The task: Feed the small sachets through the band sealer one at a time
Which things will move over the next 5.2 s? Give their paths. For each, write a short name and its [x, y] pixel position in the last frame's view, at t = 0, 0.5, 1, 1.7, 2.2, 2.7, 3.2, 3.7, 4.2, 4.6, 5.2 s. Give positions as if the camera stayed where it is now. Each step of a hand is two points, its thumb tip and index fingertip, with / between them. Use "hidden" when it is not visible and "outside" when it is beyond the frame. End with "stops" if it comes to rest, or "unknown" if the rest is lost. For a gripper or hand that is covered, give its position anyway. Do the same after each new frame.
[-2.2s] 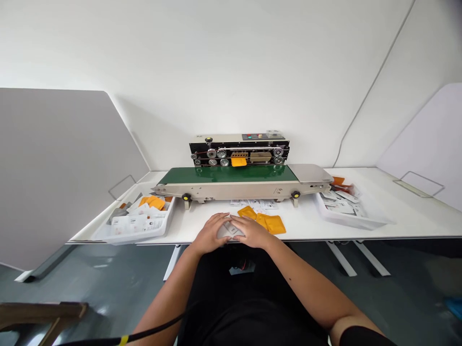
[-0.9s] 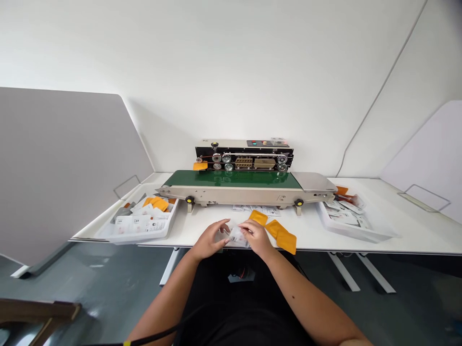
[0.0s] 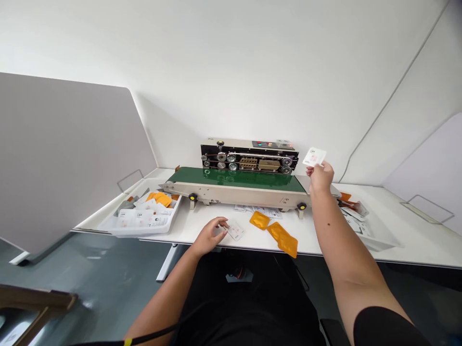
white printed sachet: [314, 158] [282, 171] [267, 168] [267, 168] [267, 168] [267, 168] [267, 168] hidden hidden hidden hidden
white printed sachet: [235, 230] [235, 230] [237, 231] [238, 234] [242, 243] [238, 246] [235, 247] [227, 231] [243, 209] [310, 163] [287, 170]
left hand: [226, 231]/[227, 222] [226, 232]/[228, 223] [236, 247]/[239, 226] [233, 239]/[235, 239] [231, 241]/[234, 224] [231, 237]/[230, 234] [230, 236]/[228, 233] [218, 221]/[218, 221] [226, 229]/[223, 226] stops
right hand: [313, 164]/[312, 162] [283, 173]/[284, 172] [270, 190]/[268, 184] [239, 235]/[236, 231] [238, 234]/[235, 235] [237, 239]/[234, 237] [236, 242]/[236, 244] [239, 233]/[237, 229] [244, 212]/[242, 213] [308, 169]/[308, 165] [288, 172]/[290, 172]

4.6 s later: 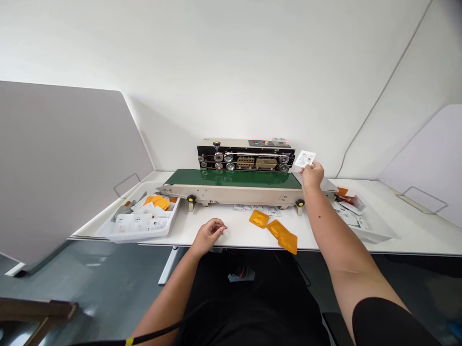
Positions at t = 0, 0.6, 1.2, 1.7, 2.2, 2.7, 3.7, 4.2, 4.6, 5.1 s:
white printed sachet: [305, 160] [283, 167] [257, 168] [257, 168] [257, 168] [257, 168] [257, 168] hidden hidden hidden
orange sachet: [259, 219] [259, 219] [259, 219] [257, 221] [243, 222] [233, 248] [228, 239] [226, 241] [225, 236] [240, 217]
left hand: [224, 228]/[223, 226] [223, 227]/[222, 226] [223, 228]/[222, 227] [226, 230]/[226, 229] [226, 231]/[226, 225] [231, 238]/[233, 232] [224, 228]/[224, 226] [224, 228]/[224, 226] [220, 224]/[219, 223] [228, 232]/[225, 230]
right hand: [304, 166]/[304, 162] [285, 170]/[287, 169] [271, 199]/[269, 195] [263, 225]/[258, 216] [248, 225]/[244, 224] [235, 236]/[232, 239] [238, 237]/[233, 228] [238, 238]/[233, 232] [241, 233]/[237, 230] [240, 217]/[240, 214]

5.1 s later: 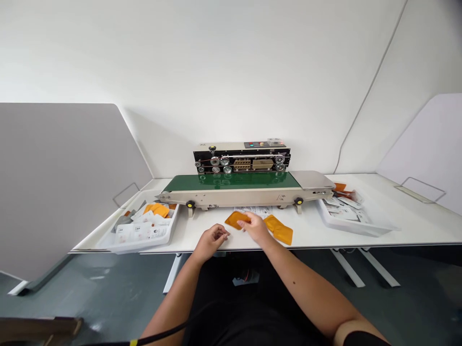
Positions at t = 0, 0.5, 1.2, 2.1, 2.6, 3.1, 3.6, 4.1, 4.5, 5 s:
orange sachet: [237, 220] [267, 180] [277, 166] [270, 167] [160, 189] stops
orange sachet: [284, 235] [284, 235] [284, 235] [284, 235] [284, 235] [278, 238] [255, 232] [230, 230] [228, 233] [226, 237]
left hand: [227, 235]/[225, 233] [226, 235]/[224, 235] [224, 236]/[225, 236] [225, 236]/[225, 236] [226, 238]/[226, 237] [227, 237]/[227, 237] [228, 238]/[228, 234] [222, 229]/[221, 222] [222, 230]/[220, 227] [219, 228]/[218, 227]
right hand: [238, 219]/[239, 217] [268, 182]/[272, 177] [283, 168]/[286, 168] [275, 166]/[277, 166] [283, 229]/[288, 217] [280, 250]/[276, 229] [260, 229]/[258, 227] [232, 230]/[232, 224] [233, 232]/[232, 221] [235, 231]/[236, 228]

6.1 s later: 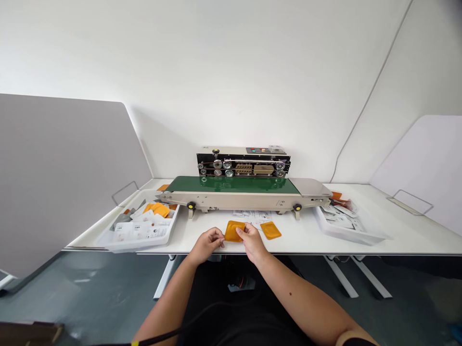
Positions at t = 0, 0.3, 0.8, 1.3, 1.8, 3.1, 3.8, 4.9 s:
orange sachet: [235, 232] [231, 238] [285, 165] [293, 167] [272, 175] [163, 187] stops
orange sachet: [271, 231] [271, 231] [271, 231] [271, 231] [271, 231] [271, 231] [272, 238] [250, 238]
right hand: [236, 229]/[236, 228] [234, 229]/[234, 228] [289, 165]/[292, 161] [298, 170]/[300, 166] [277, 175]/[278, 173] [282, 173]/[283, 173] [269, 253]/[265, 233] [251, 225]/[250, 230]

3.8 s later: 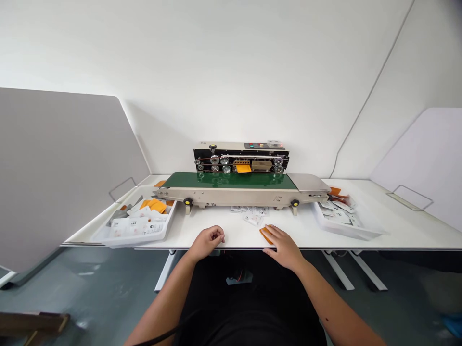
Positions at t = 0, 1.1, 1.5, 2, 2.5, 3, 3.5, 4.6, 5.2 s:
orange sachet: [269, 235] [246, 234] [230, 246] [227, 246] [290, 167] [278, 169] [187, 171] stops
left hand: [224, 237]/[223, 239] [226, 237]/[226, 232] [226, 239]/[227, 234] [222, 237]/[220, 235] [219, 233]/[219, 231] [219, 235]/[220, 234] [219, 235]/[219, 234] [221, 233]/[222, 231] [227, 235]/[224, 219]
right hand: [265, 249]/[262, 229] [247, 222]/[246, 226] [227, 235]/[228, 237] [230, 240]/[230, 241] [297, 168]/[298, 169] [284, 172]/[287, 169] [278, 170]/[280, 167] unknown

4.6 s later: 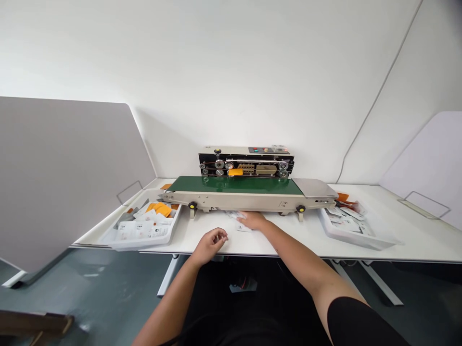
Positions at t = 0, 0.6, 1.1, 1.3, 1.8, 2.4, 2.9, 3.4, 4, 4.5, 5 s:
white printed sachet: hidden [229, 234] [221, 231] [218, 227] [222, 239] [296, 169] [287, 173] [271, 174] [251, 173] stops
white printed sachet: hidden hidden hidden hidden [215, 223] [215, 223] [215, 223] [215, 223] [221, 229] [224, 237] [224, 235]
left hand: [226, 238]/[227, 236] [231, 240]/[229, 224] [217, 232]/[220, 225] [212, 230]/[211, 223] [216, 231]/[212, 231] [216, 232]/[215, 234] [216, 233]/[215, 236] [217, 234]/[217, 234] [227, 239]/[227, 226] [232, 246]/[230, 231] [222, 238]/[228, 233]

